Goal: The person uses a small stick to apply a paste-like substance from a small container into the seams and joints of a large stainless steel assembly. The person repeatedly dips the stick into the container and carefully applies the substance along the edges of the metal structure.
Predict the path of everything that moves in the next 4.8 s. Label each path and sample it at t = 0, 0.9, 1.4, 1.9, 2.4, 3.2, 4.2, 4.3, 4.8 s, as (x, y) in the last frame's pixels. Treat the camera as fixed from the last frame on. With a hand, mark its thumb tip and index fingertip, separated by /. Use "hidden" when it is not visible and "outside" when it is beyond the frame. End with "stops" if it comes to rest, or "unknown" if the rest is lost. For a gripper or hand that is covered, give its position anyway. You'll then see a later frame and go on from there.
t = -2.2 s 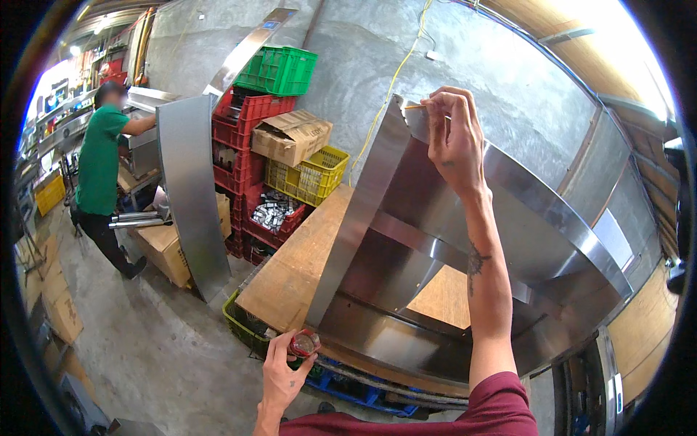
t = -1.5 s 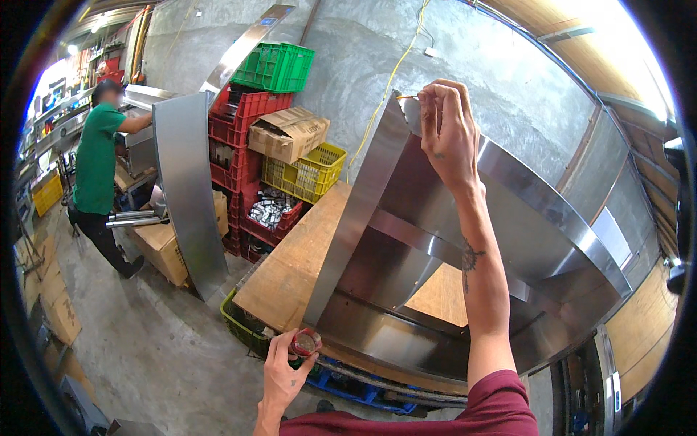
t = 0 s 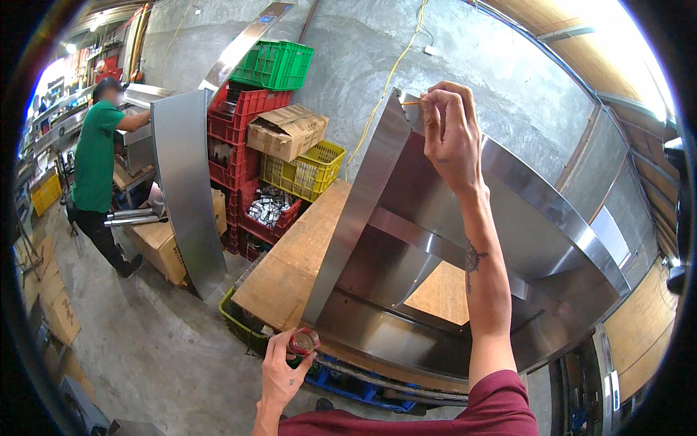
small clear container with red label: (303, 341) (301, 339) (303, 320) (306, 317) (308, 323) (305, 325) (302, 325) (302, 325) (302, 317)
thin yellow applicator stick: (412, 102) (395, 153) (313, 316) (337, 263) (422, 107) (413, 112) (414, 112) (419, 111) (313, 313)
left hand: (313, 355)/(295, 330) (312, 352)/(293, 327) (315, 337)/(293, 302) (314, 333)/(293, 302) (317, 339)/(297, 309) (314, 340)/(293, 311) (312, 339)/(291, 311) (312, 338)/(291, 310) (312, 332)/(290, 299)
right hand: (426, 104)/(428, 98) (419, 157)/(425, 150) (322, 326)/(316, 307) (354, 269)/(357, 258) (431, 112)/(440, 101) (425, 116)/(429, 107) (425, 117)/(429, 107) (433, 116)/(439, 109) (334, 313)/(325, 305)

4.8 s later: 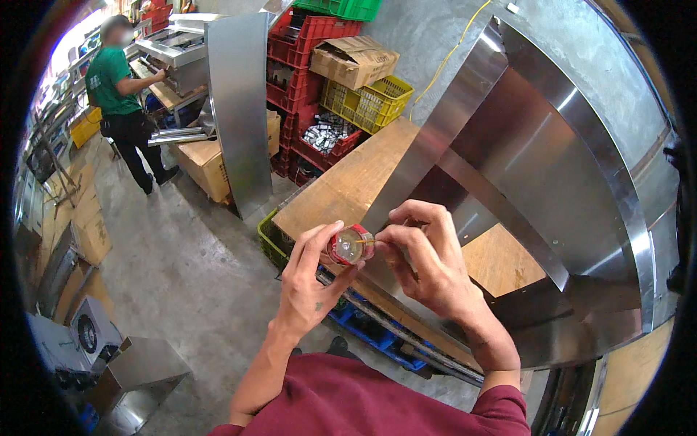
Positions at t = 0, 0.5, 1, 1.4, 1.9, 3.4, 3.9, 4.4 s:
small clear container with red label: (350, 245) (359, 254) (355, 262) (350, 267) (349, 266) (342, 261) stops
thin yellow applicator stick: (365, 241) (376, 239) (531, 45) (515, 49) (514, 52) (518, 63) stops
left hand: (356, 264)/(340, 222) (362, 271)/(349, 231) (362, 281)/(345, 243) (359, 283)/(341, 246) (359, 283)/(341, 245) (351, 279)/(334, 241) stops
right hand: (388, 247)/(382, 233) (397, 249)/(394, 235) (542, 51)/(552, 44) (526, 54)/(533, 46) (524, 55)/(529, 50) (529, 70)/(537, 63) stops

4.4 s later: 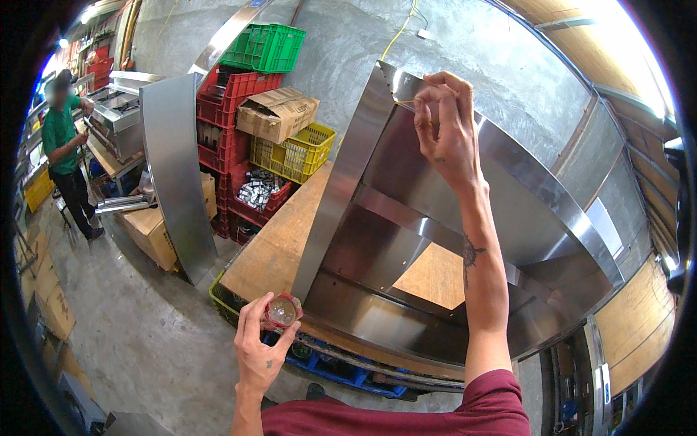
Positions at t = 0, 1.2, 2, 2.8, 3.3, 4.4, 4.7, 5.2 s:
small clear container with red label: (282, 312) (295, 300) (317, 303) (324, 313) stops
thin yellow applicator stick: (405, 101) (299, 293) (388, 158) (379, 114) (377, 115) (382, 117) stops
left hand: (295, 326)/(270, 295) (303, 317)/(287, 280) (332, 314)/(304, 292) (340, 321)/(310, 304) (339, 320)/(310, 302) stops
right hand: (415, 104)/(421, 96) (309, 299)/(313, 286) (407, 169)/(393, 163) (396, 114)/(384, 115) (390, 115)/(385, 111) (400, 116)/(388, 113) stops

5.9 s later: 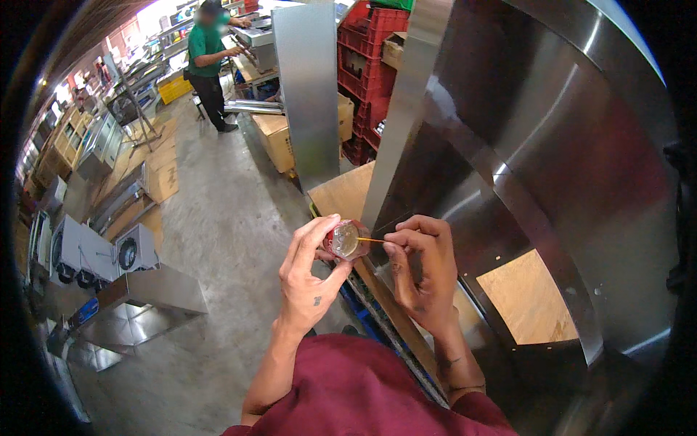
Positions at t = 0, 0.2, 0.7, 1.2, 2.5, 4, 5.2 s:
small clear container with red label: (346, 240) (351, 243) (351, 245) (292, 237) (250, 252) (249, 258) (260, 255)
thin yellow applicator stick: (371, 240) (370, 236) (378, 236) (397, 251) (369, 259) (368, 258) (341, 271)
left hand: (350, 260)/(335, 217) (353, 261)/(344, 220) (352, 263)/(341, 223) (298, 257)/(287, 219) (254, 268)/(249, 236) (254, 274)/(247, 240) (265, 273)/(261, 239)
right hand: (386, 245)/(391, 232) (374, 248)/(379, 232) (394, 246)/(401, 231) (408, 257)/(409, 255) (378, 258)/(384, 256) (377, 258)/(385, 254) (350, 278)/(350, 279)

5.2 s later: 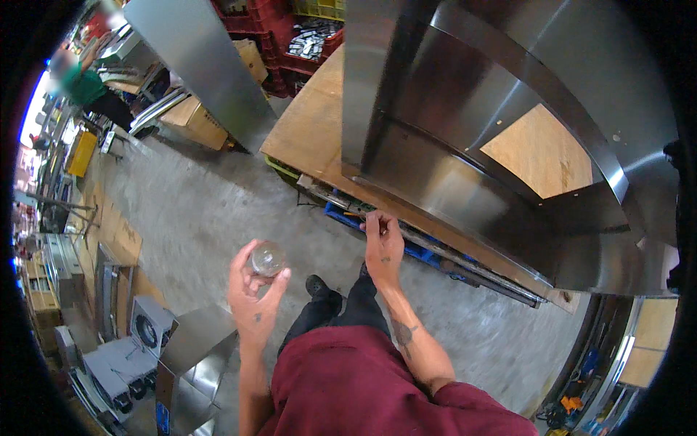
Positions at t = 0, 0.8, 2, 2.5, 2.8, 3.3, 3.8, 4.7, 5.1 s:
small clear container with red label: (267, 258) (273, 258) (255, 265) (253, 266) (252, 266) (253, 264) (256, 256) (230, 261) (263, 213)
thin yellow applicator stick: (356, 214) (328, 222) (364, 178) (363, 180) (362, 179) (366, 179) (313, 217) (239, 250) (271, 209)
left hand: (285, 274)/(255, 241) (280, 273)/(256, 239) (267, 279)/(242, 247) (266, 280)/(241, 248) (265, 280)/(240, 248) (265, 279)/(239, 248) (271, 269)/(244, 238) (245, 275)/(215, 243) (264, 232)/(255, 193)
right hand: (370, 216)/(370, 216) (348, 224)/(353, 220) (374, 174)/(380, 177) (374, 172)/(379, 176) (372, 174)/(379, 175) (376, 176)/(383, 176) (334, 219)/(335, 220) (255, 253)/(256, 246) (279, 221)/(272, 204)

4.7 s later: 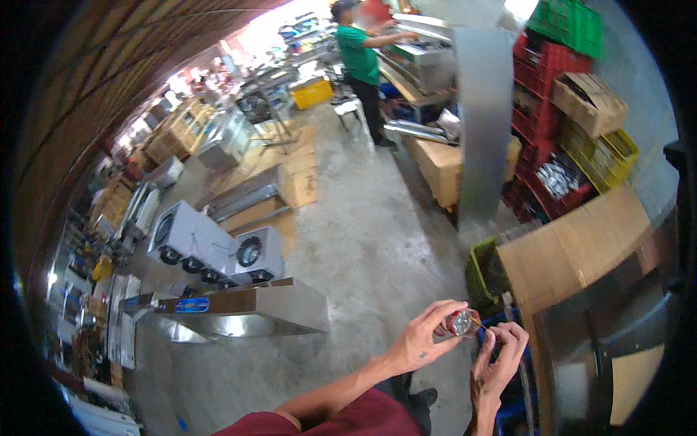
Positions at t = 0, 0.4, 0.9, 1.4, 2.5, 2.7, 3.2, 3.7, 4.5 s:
small clear container with red label: (460, 323) (502, 310) (518, 280) (536, 261) (540, 261) (541, 262) (540, 260) (540, 260) (540, 274)
thin yellow applicator stick: (479, 324) (511, 313) (550, 346) (550, 334) (545, 328) (544, 329) (544, 329) (544, 328) (537, 289)
left hand: (458, 339)/(464, 304) (487, 321)/(511, 294) (511, 291)/(524, 270) (535, 274)/(537, 253) (538, 273)/(539, 251) (539, 273)/(540, 251) (539, 272)/(540, 250) (539, 272)/(539, 250) (536, 284)/(543, 266)
right hand: (488, 335)/(495, 332) (507, 323)/(518, 312) (549, 354)/(554, 353) (549, 342)/(550, 344) (547, 334)/(546, 339) (547, 335)/(546, 339) (547, 335)/(546, 339) (546, 335)/(546, 338) (537, 293)/(540, 293)

